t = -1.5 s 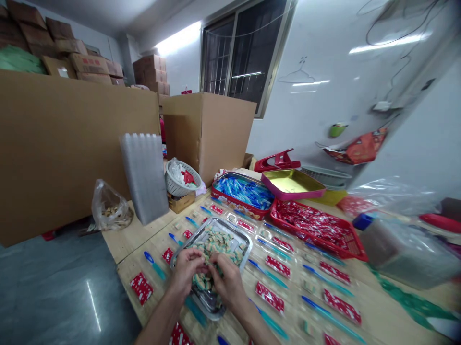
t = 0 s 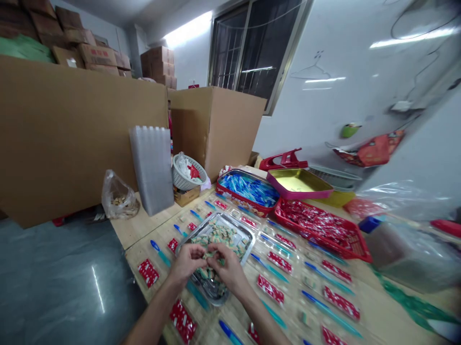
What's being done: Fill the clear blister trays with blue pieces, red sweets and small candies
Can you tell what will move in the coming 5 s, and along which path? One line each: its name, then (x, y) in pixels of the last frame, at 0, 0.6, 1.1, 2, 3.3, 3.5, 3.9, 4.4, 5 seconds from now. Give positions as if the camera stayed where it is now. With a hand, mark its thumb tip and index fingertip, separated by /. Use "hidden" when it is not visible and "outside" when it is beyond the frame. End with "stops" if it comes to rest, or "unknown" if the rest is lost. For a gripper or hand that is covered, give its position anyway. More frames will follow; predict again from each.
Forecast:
small stack of green-and-tan candies: (207, 256) (212, 283) (213, 284) (213, 283) (158, 269) (172, 243) (167, 232) hidden hidden
left hand: (209, 263)/(209, 257) (206, 287)/(212, 283) (207, 289)/(212, 284) (209, 290)/(213, 284) (158, 278)/(160, 274) (155, 257)/(157, 253) (154, 254)/(159, 248) (156, 255)/(165, 243) (163, 244)/(169, 243)
right hand: (211, 260)/(207, 253) (222, 289)/(212, 283) (223, 290)/(213, 284) (223, 289)/(215, 286) (166, 273)/(159, 275) (176, 243)/(173, 244) (170, 232)/(168, 232) (168, 233)/(167, 234) (172, 239)/(170, 241)

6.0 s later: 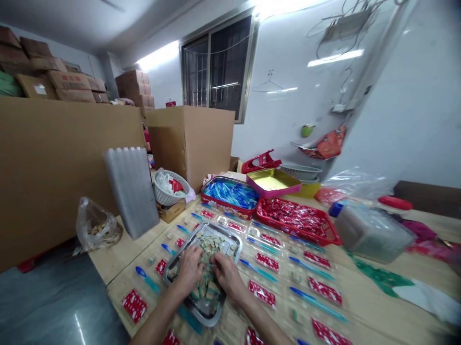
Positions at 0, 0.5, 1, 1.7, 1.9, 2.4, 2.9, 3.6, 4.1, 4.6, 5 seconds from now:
small stack of green-and-tan candies: hidden hidden (203, 267) (200, 273) (200, 275) (216, 300) (205, 306) (204, 306) (204, 304) (204, 305) (209, 302)
left hand: (199, 264)/(205, 257) (197, 259)/(200, 261) (203, 265)/(203, 269) (201, 277)/(202, 284) (202, 277)/(204, 284) (200, 282)/(199, 291) (195, 309)/(201, 307) (196, 312)/(202, 303) (198, 312)/(202, 304) (199, 311)/(202, 309) (201, 308)/(206, 301)
right hand: (219, 269)/(212, 267) (216, 268)/(215, 268) (206, 274)/(207, 266) (201, 271)/(205, 273) (201, 274)/(204, 276) (222, 308)/(213, 304) (215, 306)/(207, 309) (214, 305)/(207, 307) (212, 312)/(207, 306) (212, 309)/(205, 310) (220, 306)/(213, 304)

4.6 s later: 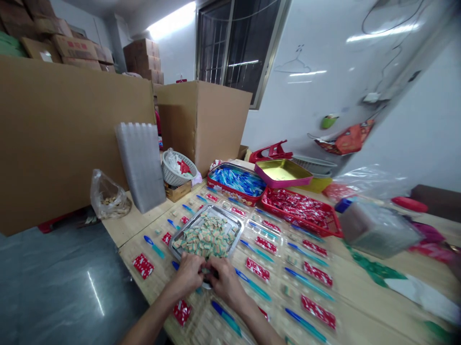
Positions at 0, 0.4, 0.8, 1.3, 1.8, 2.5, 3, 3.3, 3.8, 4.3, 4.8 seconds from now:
small stack of green-and-tan candies: (205, 271) (210, 269) (258, 234) (251, 231) (248, 232) hidden hidden hidden hidden hidden hidden
small stack of green-and-tan candies: hidden hidden hidden hidden hidden hidden hidden hidden (213, 256) (206, 257) (203, 267)
left hand: (200, 275)/(203, 275) (202, 273)/(207, 269) (203, 267)/(205, 266) (203, 264)/(202, 266) (198, 261)/(199, 264) (201, 265)/(204, 260) (204, 266)/(208, 266) (205, 267)/(206, 267) (199, 261)/(201, 266) (204, 257)/(203, 258) (197, 273)/(202, 271)
right hand: (212, 275)/(207, 275) (220, 273)/(214, 271) (259, 235)/(257, 235) (254, 232)/(250, 231) (254, 233)/(250, 234) (219, 262)/(214, 261) (218, 260)/(212, 264) (219, 261)/(212, 264) (217, 258)/(213, 259) (207, 255)/(209, 255) (214, 271)/(207, 271)

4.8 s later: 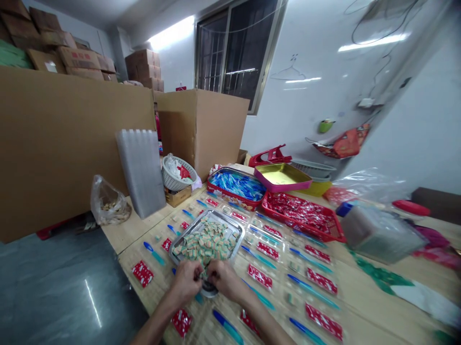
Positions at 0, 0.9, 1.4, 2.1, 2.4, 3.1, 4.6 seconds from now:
small stack of green-and-tan candies: (204, 274) (197, 269) (204, 267) (208, 274) (206, 281) (207, 280) (245, 259)
left hand: (198, 281)/(203, 278) (193, 272)/(196, 271) (199, 270)/(203, 269) (200, 278)/(205, 278) (198, 283)/(203, 277) (199, 282)/(206, 279) (201, 274)/(200, 279)
right hand: (215, 279)/(208, 279) (203, 261)/(200, 266) (208, 260)/(205, 265) (217, 272)/(210, 273) (216, 282)/(205, 279) (214, 286)/(206, 281) (247, 262)/(245, 260)

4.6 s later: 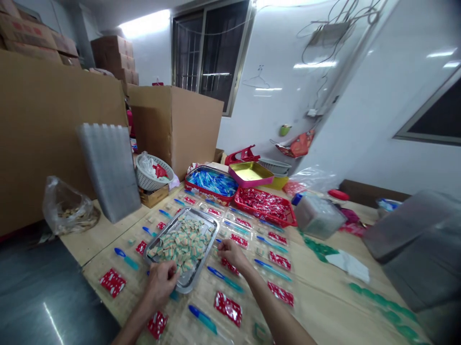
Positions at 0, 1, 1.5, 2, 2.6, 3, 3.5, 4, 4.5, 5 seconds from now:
left hand: (177, 272)/(176, 277) (164, 266)/(167, 268) (167, 266)/(171, 259) (166, 266)/(170, 264) (172, 258)/(172, 255) (173, 248)/(170, 246) (177, 258)/(175, 254) (179, 266)/(181, 265) (181, 263)/(178, 261) (180, 269)/(182, 264)
right hand: (220, 254)/(219, 252) (217, 253)/(213, 258) (183, 271)/(180, 272) (184, 275)/(177, 275) (180, 269)/(181, 267) (183, 265)/(182, 265) (185, 261)/(185, 261) (188, 272)/(186, 268) (185, 269)/(178, 272) (188, 270)/(187, 278)

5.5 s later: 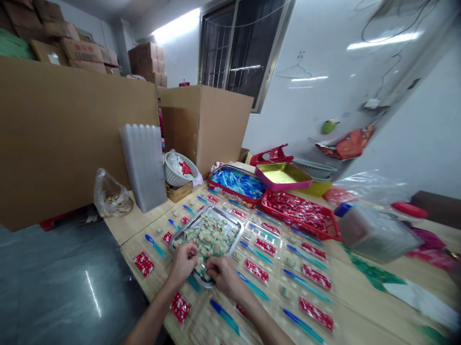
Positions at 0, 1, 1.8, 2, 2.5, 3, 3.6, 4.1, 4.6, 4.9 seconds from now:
small stack of green-and-tan candies: (207, 268) (208, 267) (206, 269) (207, 268) (208, 270) (208, 269) (208, 269) (210, 269) (207, 266) (249, 269)
left hand: (195, 258)/(198, 254) (201, 276)/(211, 265) (203, 278)/(210, 266) (202, 278)/(210, 266) (203, 278)/(212, 266) (201, 277)/(209, 267) (202, 277)/(211, 270) (201, 277)/(211, 261) (204, 274)/(211, 253) (201, 266)/(202, 252)
right hand: (211, 272)/(208, 274) (217, 270)/(210, 269) (216, 274)/(211, 273) (217, 273)/(212, 274) (218, 277)/(210, 270) (219, 276)/(212, 271) (219, 276)/(211, 272) (218, 276)/(208, 270) (215, 270)/(210, 273) (249, 273)/(249, 270)

